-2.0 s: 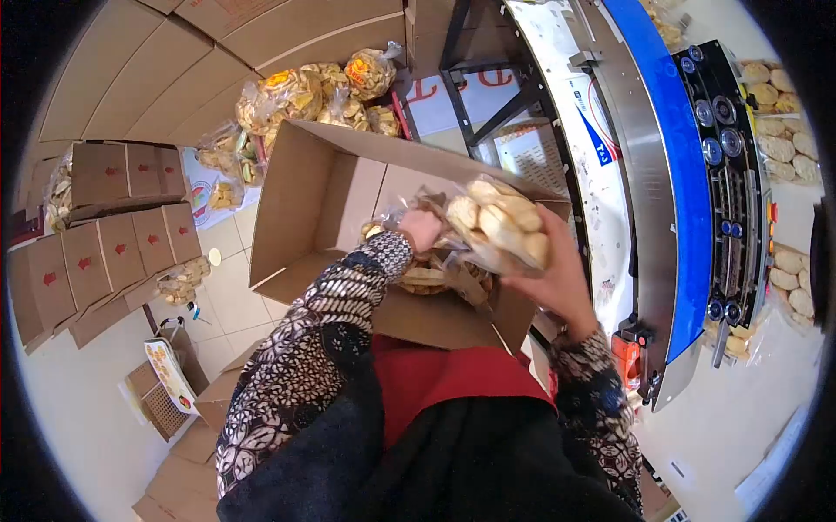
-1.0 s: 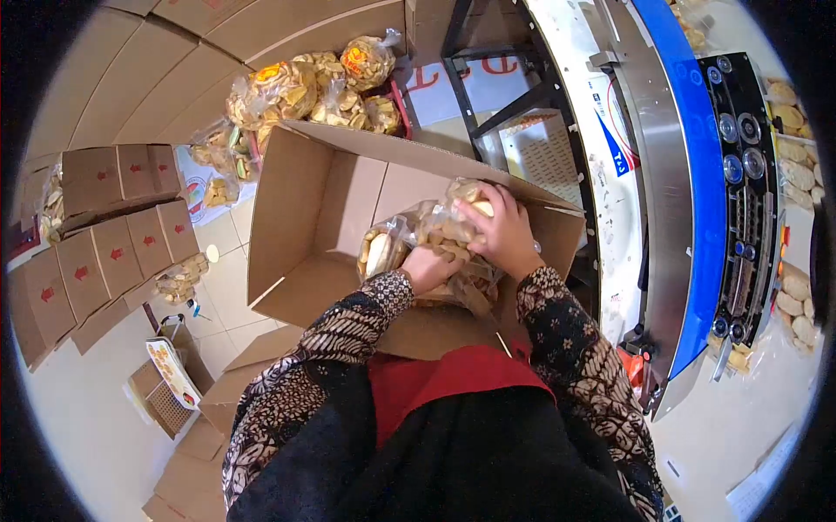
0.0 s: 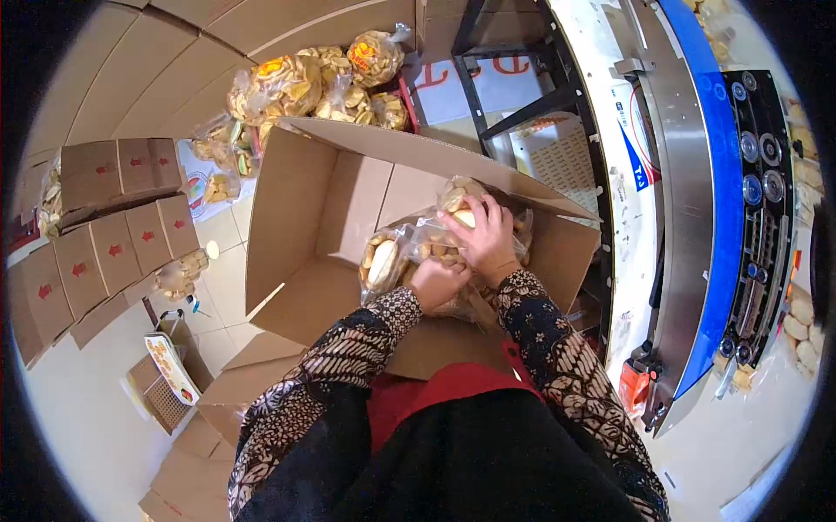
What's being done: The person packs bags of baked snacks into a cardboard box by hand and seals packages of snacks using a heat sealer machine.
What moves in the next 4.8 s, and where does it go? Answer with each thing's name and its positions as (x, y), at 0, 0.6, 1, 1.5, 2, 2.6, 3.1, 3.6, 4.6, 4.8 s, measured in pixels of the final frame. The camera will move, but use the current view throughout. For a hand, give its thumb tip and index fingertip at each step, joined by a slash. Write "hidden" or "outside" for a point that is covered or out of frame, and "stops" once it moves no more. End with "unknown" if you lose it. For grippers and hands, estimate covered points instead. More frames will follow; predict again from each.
clear bag of oval toasts: (462, 209) (471, 212) (465, 205) (464, 202) (475, 211) (462, 209) (470, 211) (481, 219) stops
clear bag of oval toasts: (383, 260) (383, 260) (383, 260) (383, 260) (383, 260) (383, 260) (398, 257) (400, 194) (441, 229) (441, 229)
clear bag of oval toasts: (439, 249) (441, 243) (444, 244) (449, 245) (445, 249) (452, 248) (458, 260) stops
left hand: (459, 280)/(460, 273) (448, 274)/(452, 269) (452, 275)/(464, 267) (453, 272)/(455, 264) (457, 275)/(457, 271) (461, 281)/(463, 275) (423, 274)/(424, 250) (386, 205)/(387, 200) (651, 456)/(667, 463) (639, 458)/(654, 462)
right hand: (464, 238)/(444, 212) (473, 244)/(459, 229) (464, 225)/(454, 204) (465, 213)/(453, 196) (483, 241)/(463, 225) (466, 220)/(449, 204) (484, 246)/(474, 209) (544, 398)/(549, 389) (642, 392)/(650, 387) (630, 386)/(634, 379)

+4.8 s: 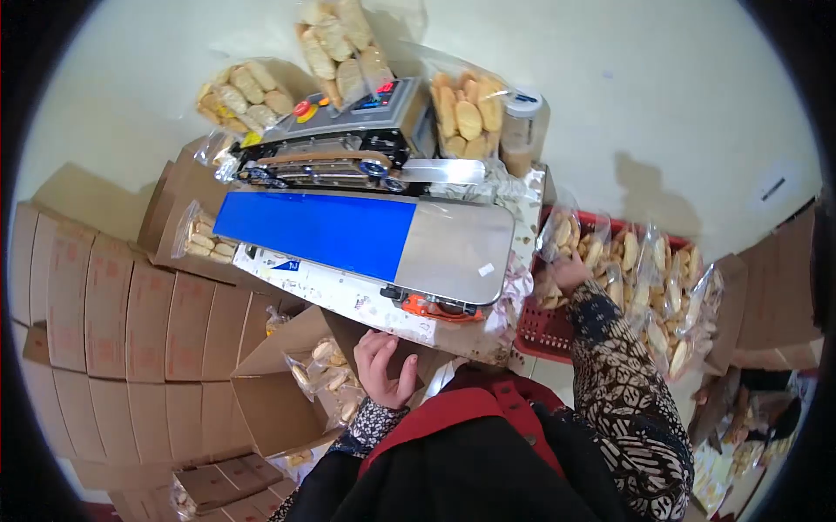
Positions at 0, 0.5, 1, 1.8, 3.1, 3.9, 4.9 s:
clear bag of oval toasts: (554, 281) (579, 340) (402, 255) (363, 267) (296, 257) (204, 246) (204, 246)
left hand: (412, 355)/(394, 342) (422, 341)/(409, 321) (363, 312)/(405, 266) (359, 333)/(386, 313) (295, 304)/(316, 290) (294, 312)/(297, 306) (254, 328)/(262, 327)
right hand: (556, 276)/(551, 267) (608, 332)/(607, 326) (494, 69)/(494, 43) (424, 173)/(425, 169) (443, 262)/(445, 234) (446, 262)/(450, 237) (447, 261)/(451, 238)

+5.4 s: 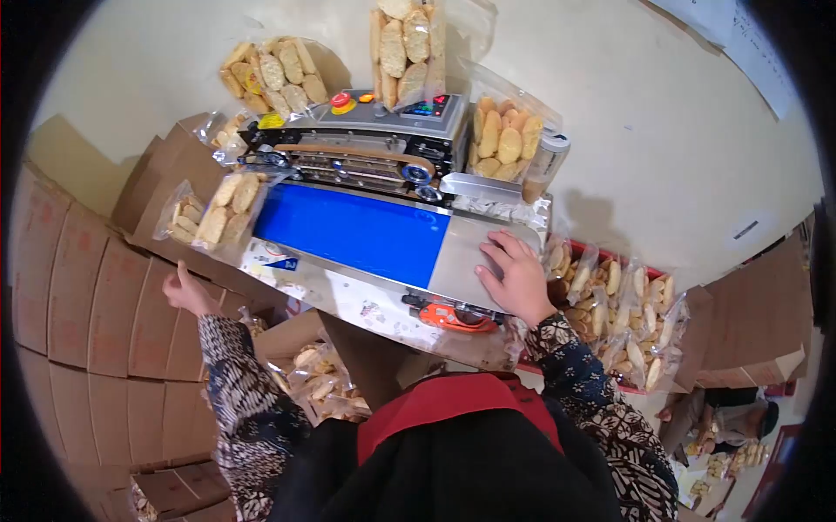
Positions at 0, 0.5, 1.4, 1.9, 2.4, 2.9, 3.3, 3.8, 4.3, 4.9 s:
clear bag of oval toasts: (230, 211) (226, 197) (231, 224) (371, 387) (355, 380) stops
clear bag of oval toasts: hidden hidden (604, 355) (604, 355) (611, 357) (661, 340) (537, 280) (452, 279) (431, 264) (385, 260)
left hand: (175, 263)/(175, 271) (179, 223)/(202, 226) (193, 241)/(198, 240) (263, 309)/(239, 302) (327, 349)/(297, 347) (420, 308)/(381, 288) (425, 286)/(491, 261) (365, 271)/(411, 268) (355, 273)/(386, 274) (303, 299)/(345, 282)
right hand: (484, 269)/(488, 248) (486, 266)/(490, 245) (491, 267)/(496, 249) (569, 306)/(577, 296) (599, 377)/(603, 376) (670, 341)/(670, 337) (652, 178)/(643, 173) (542, 205)/(536, 205) (508, 200)/(508, 193) (498, 265)/(499, 252)

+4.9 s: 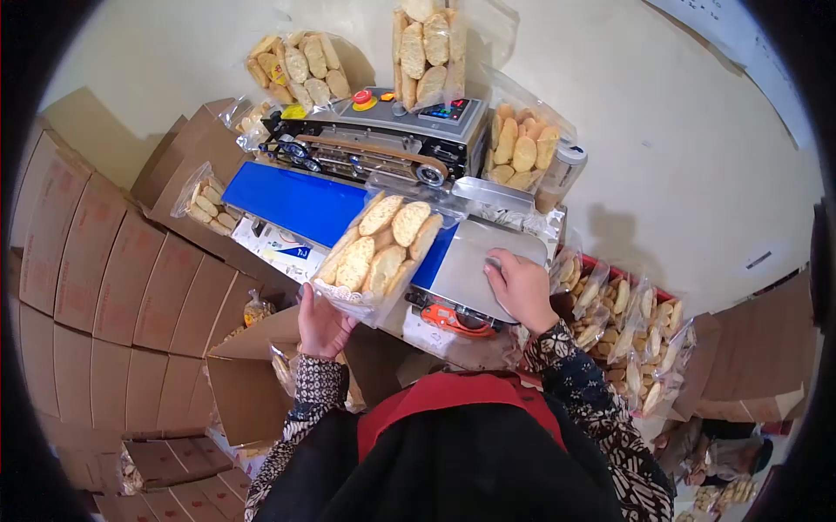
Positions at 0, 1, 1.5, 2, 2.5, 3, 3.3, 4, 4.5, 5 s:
clear bag of oval toasts: (379, 251) (352, 228) (352, 228) (352, 228) (325, 204) (285, 190) (282, 190) (285, 210) (290, 358) (249, 375)
left hand: (304, 282)/(346, 271) (277, 307)/(290, 310) (221, 287)/(232, 283) (209, 250)/(214, 258) (202, 219)/(219, 224) (203, 209)/(216, 213) (198, 204)/(212, 206) (207, 239)/(202, 274) (265, 402)/(265, 374) (229, 429)/(228, 403)
right hand: (494, 269)/(496, 257) (499, 271)/(502, 266) (501, 271)/(502, 268) (502, 268)/(503, 267) (505, 270)/(506, 268) (506, 269)/(509, 268) (504, 270)/(507, 269) (501, 269)/(503, 267) (495, 276)/(494, 271) (396, 313)/(393, 287)

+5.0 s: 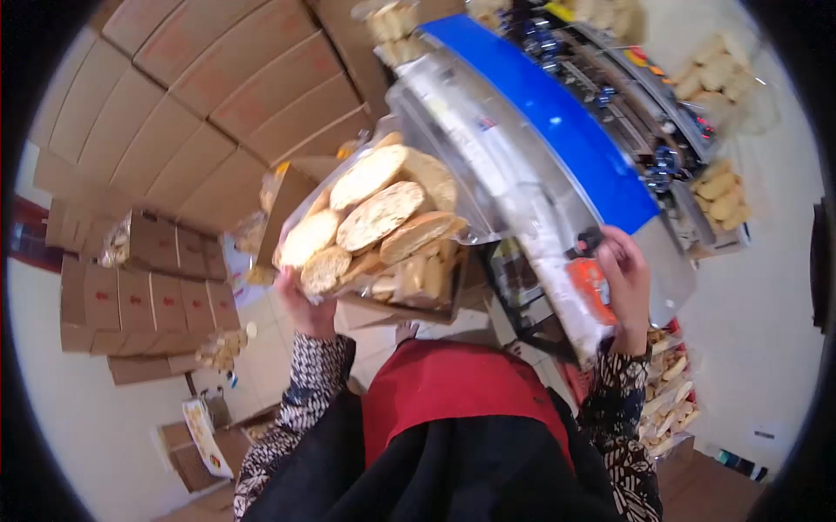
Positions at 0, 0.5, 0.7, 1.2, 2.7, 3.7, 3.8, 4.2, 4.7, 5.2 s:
clear bag of oval toasts: (425, 277) (425, 277) (425, 277) (437, 260) (460, 234) hidden hidden hidden hidden hidden
clear bag of oval toasts: (372, 215) (303, 222) (338, 266) (360, 269) (354, 252) hidden hidden hidden hidden hidden
clear bag of oval toasts: hidden hidden hidden hidden hidden (681, 363) (707, 361) (683, 263) (639, 202) (622, 198)
left hand: (276, 269)/(292, 233) (286, 223)/(279, 213) (335, 233)/(343, 244) (356, 239)/(354, 245) (344, 251)/(343, 244) (658, 275)/(663, 262) (674, 300)/(684, 276) (663, 215)/(675, 241) (611, 156)/(629, 179) (574, 155)/(596, 171)
right hand: (593, 257)/(600, 228) (327, 214)/(328, 204) (343, 253)/(346, 247) (407, 266)/(435, 232) (520, 380)/(524, 374) (694, 386)/(682, 386) (728, 386)/(716, 384) (746, 296)/(739, 283) (709, 254)/(698, 239) (701, 224)/(694, 218)

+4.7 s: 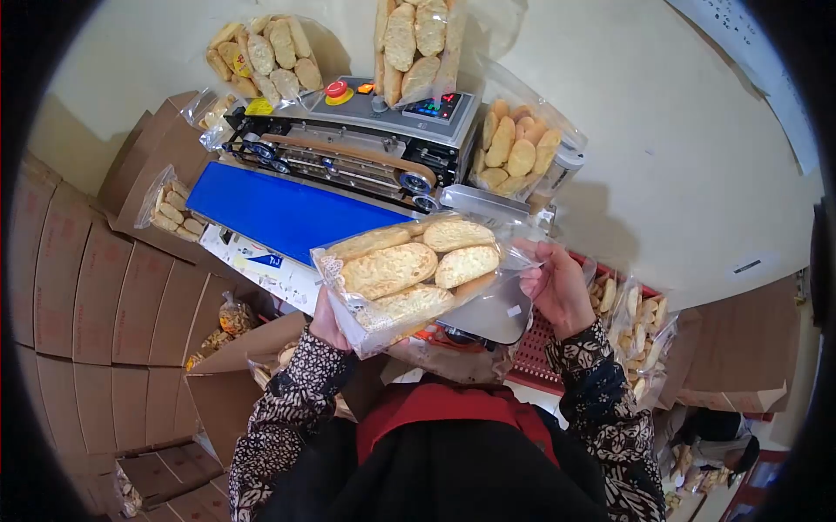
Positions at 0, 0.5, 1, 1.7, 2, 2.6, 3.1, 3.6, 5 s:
clear bag of oval toasts: (408, 274) (395, 276) (375, 271) (313, 249) (313, 249) (313, 249) (313, 249) (313, 249) (185, 201)
clear bag of oval toasts: hidden hidden hidden (575, 293) (594, 328) (458, 307) (422, 295) (398, 285) (287, 243)
left hand: (335, 265)/(381, 257) (314, 281)/(353, 269) (303, 277)/(342, 267) (319, 334)/(337, 332) (399, 325)/(401, 307) (377, 310)/(415, 300) (337, 294)/(379, 296) (320, 298)/(353, 286) (168, 217)/(158, 249)
right hand: (543, 247)/(516, 242) (510, 220)/(501, 215) (479, 221)/(477, 210) (570, 311)/(576, 313) (630, 318)/(624, 319) (586, 229)/(570, 237) (527, 220)/(519, 226) (494, 219)/(494, 209) (474, 306)/(476, 300)

